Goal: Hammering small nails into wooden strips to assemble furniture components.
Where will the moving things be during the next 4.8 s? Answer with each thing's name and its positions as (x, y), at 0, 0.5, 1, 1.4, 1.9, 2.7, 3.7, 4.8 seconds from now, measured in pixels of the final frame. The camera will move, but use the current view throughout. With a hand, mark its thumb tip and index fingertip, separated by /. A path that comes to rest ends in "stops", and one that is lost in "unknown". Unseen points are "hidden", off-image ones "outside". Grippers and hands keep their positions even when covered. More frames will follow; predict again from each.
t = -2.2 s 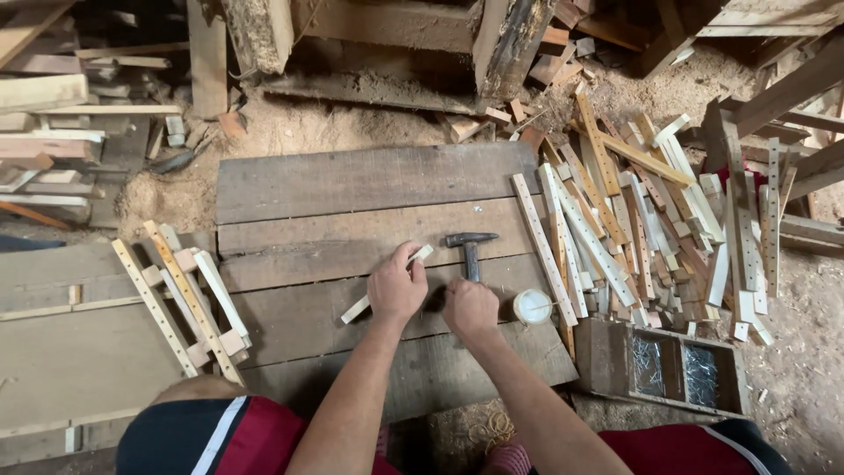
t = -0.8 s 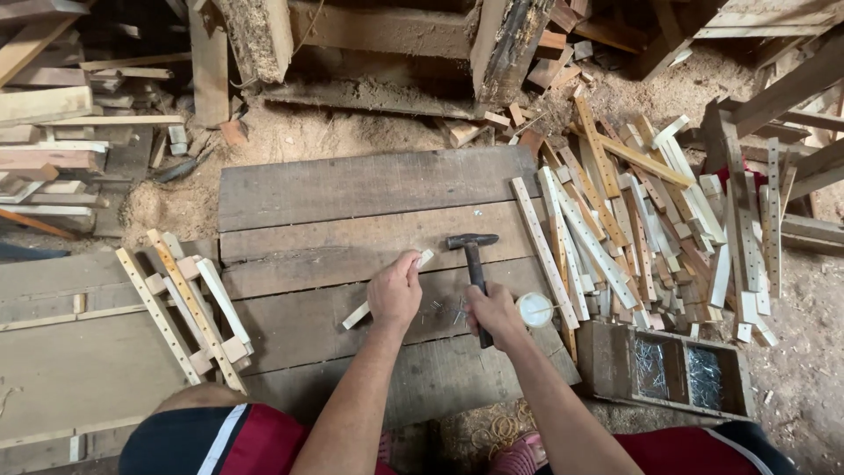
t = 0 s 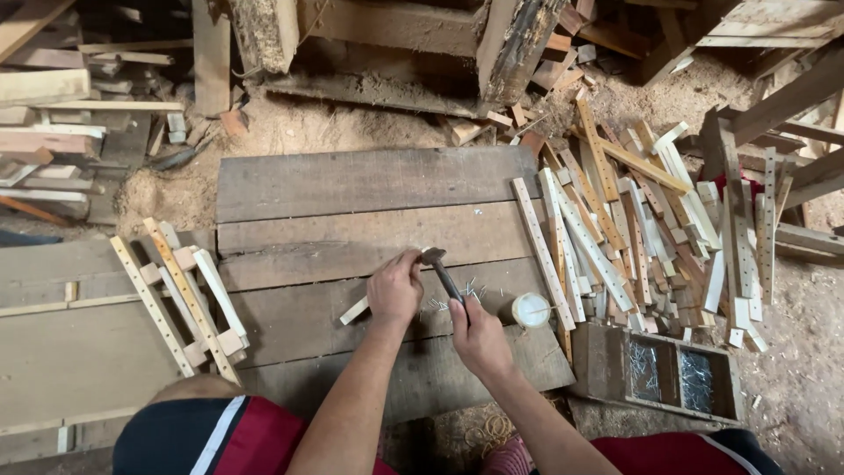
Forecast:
hammer with dark handle: (446, 280) (459, 278) (442, 275) (440, 269) (459, 265) (474, 283) stops
short wooden strip with end blocks: (386, 286) (384, 283) (385, 283) (385, 286) (383, 284) (457, 309) (469, 317) (471, 309)
thin glue applicator stick: (541, 310) (541, 310) (541, 310) (541, 310) (541, 310) (549, 305) (543, 290) (514, 311)
left hand: (415, 264)/(421, 254) (422, 264)/(417, 251) (417, 262)/(412, 247) (414, 264)/(410, 248) (412, 264)/(407, 261) (465, 276)/(466, 278) (473, 284)/(482, 289) (473, 278)/(485, 281)
right hand: (453, 304)/(454, 311) (460, 307)/(456, 311) (446, 300)/(453, 310) (443, 294)/(453, 307) (462, 284)/(453, 295) (550, 313)/(554, 314) (555, 305)/(550, 305) (528, 327)/(524, 316)

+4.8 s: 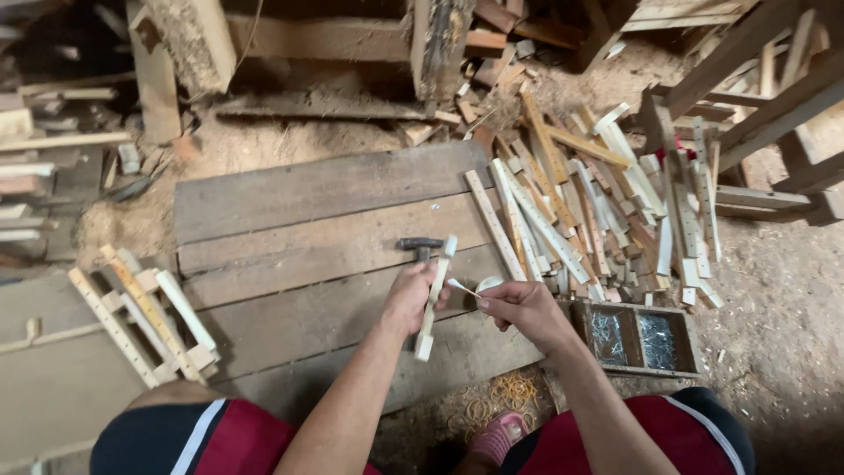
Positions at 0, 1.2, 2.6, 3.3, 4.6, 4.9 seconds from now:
short wooden strip with end blocks: (435, 297) (423, 283) (432, 254) (459, 245) (394, 228) (395, 229)
long pale wooden strip with holes: (546, 227) (546, 227) (421, 239) (415, 259) (395, 235) (395, 235)
left hand: (434, 267)/(446, 269) (418, 251)/(428, 250) (421, 219)/(433, 230) (415, 256)/(413, 246) (396, 213)/(374, 219) (396, 213)/(374, 220)
right hand: (482, 305)/(479, 296) (498, 312)/(490, 305) (464, 290)/(479, 315) (472, 255)/(461, 259) (441, 281)/(450, 262) (447, 281)/(451, 263)

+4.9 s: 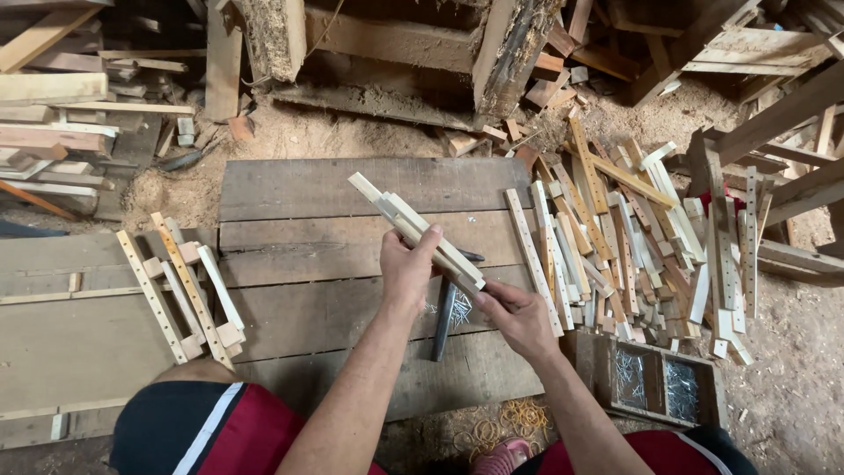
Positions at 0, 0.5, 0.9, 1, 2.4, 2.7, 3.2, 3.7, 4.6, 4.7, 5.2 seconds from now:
left hand: (439, 225)/(413, 229) (452, 234)/(420, 239) (450, 236)/(419, 243) (448, 235)/(419, 242) (435, 231)/(402, 252) (436, 232)/(404, 252) (441, 233)/(409, 253) stops
right hand: (479, 299)/(485, 281) (492, 294)/(489, 285) (493, 292)/(491, 291) (496, 290)/(494, 291) (494, 290)/(492, 274) (486, 290)/(487, 274) (488, 290)/(488, 278) (484, 291)/(487, 276) (490, 290)/(491, 277) stops

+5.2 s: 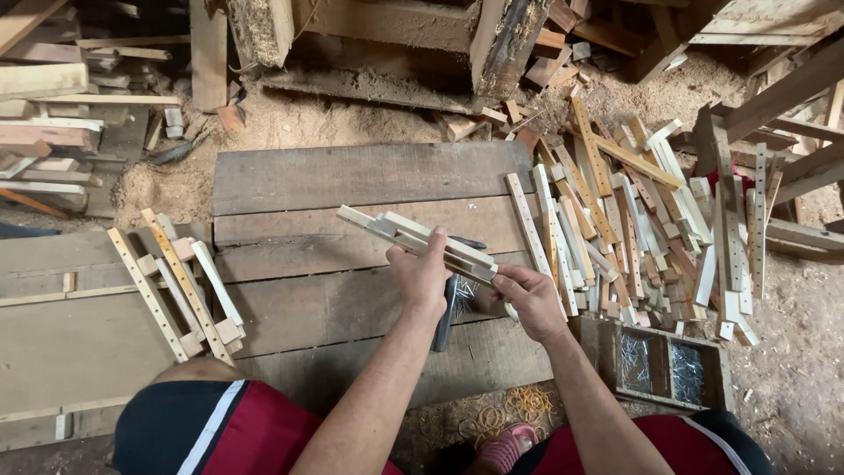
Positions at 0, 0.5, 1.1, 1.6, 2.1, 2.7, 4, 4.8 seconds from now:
short wooden strip with end blocks: (439, 240) (440, 242) (443, 243) (440, 242) (439, 244) (438, 242) (460, 256) (463, 276)
long pale wooden strip with holes: (430, 252) (431, 253) (433, 255) (431, 255) (430, 255) (431, 254) (459, 243) (449, 282)
left hand: (443, 224)/(410, 243) (444, 228)/(410, 246) (448, 229)/(416, 247) (444, 227)/(415, 246) (445, 227)/(412, 246) (441, 228)/(411, 246) (481, 259)/(462, 240) (427, 235)/(434, 226)
right hand: (494, 280)/(491, 267) (495, 281)/(491, 270) (501, 278)/(494, 268) (492, 279)/(491, 269) (490, 278)/(490, 270) (492, 279)/(491, 271) (478, 290)/(489, 259) (466, 288)/(459, 301)

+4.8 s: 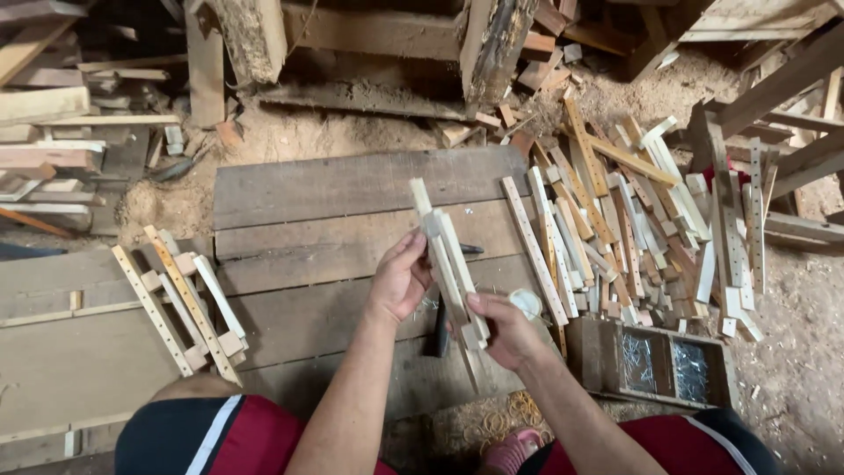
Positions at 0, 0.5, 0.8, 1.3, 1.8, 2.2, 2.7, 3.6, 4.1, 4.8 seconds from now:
short wooden strip with end blocks: (459, 278) (431, 297) (441, 292) (405, 292) (399, 294) (391, 294) hidden hidden hidden hidden
long pale wooden strip with holes: (446, 285) (426, 298) (430, 299) (402, 288) (403, 295) (393, 290) (392, 290) (390, 293) stops
left hand: (423, 239)/(430, 230) (404, 238)/(417, 235) (399, 235)/(423, 226) (416, 269)/(412, 263) (420, 276)/(398, 271) (405, 274)/(399, 264) (406, 270)/(399, 244) (395, 255)/(383, 234) (475, 295)/(474, 291) (460, 278)/(462, 279)
right hand: (462, 291)/(455, 303) (437, 321)/(430, 319) (450, 314)/(433, 317) (442, 299)/(436, 309) (420, 266)/(423, 259) (404, 262)/(406, 253) (465, 270)/(462, 270) (478, 298)/(472, 300) (475, 293)/(475, 280) (478, 284)/(475, 281)

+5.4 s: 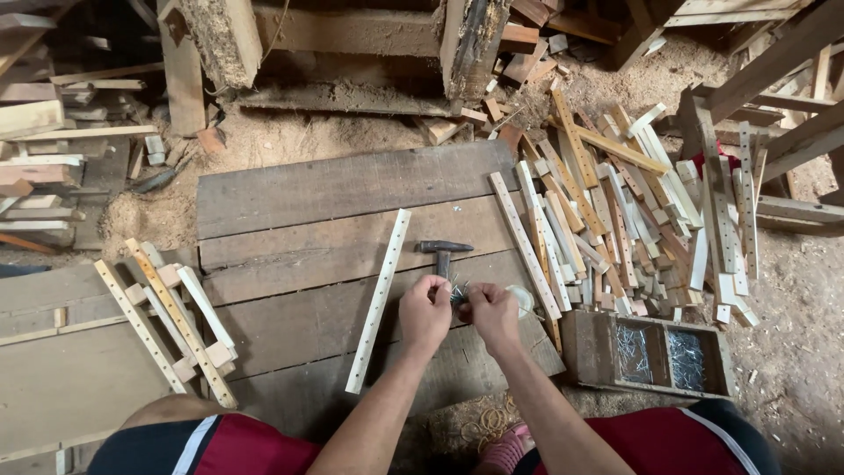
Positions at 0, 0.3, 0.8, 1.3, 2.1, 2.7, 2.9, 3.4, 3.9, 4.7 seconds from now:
hammer with dark handle: (442, 267) (442, 267) (442, 267) (442, 267) (449, 268) (416, 270) stops
left hand: (447, 285)/(448, 287) (453, 290)/(458, 294) (435, 286)/(440, 287) (381, 253)/(383, 249) (389, 261)/(391, 254) (395, 259)/(395, 254) (392, 256)/(396, 257) (395, 258)/(393, 256) (388, 262)/(381, 248) (390, 263)/(381, 245)
right hand: (470, 289)/(466, 290) (453, 283)/(452, 281) (441, 289)/(439, 264) (448, 282)/(452, 276) (441, 292)/(445, 301) (432, 296)/(434, 312) (431, 295)/(434, 312) (424, 298)/(433, 315) (425, 298)/(432, 314) (421, 292)/(436, 308)

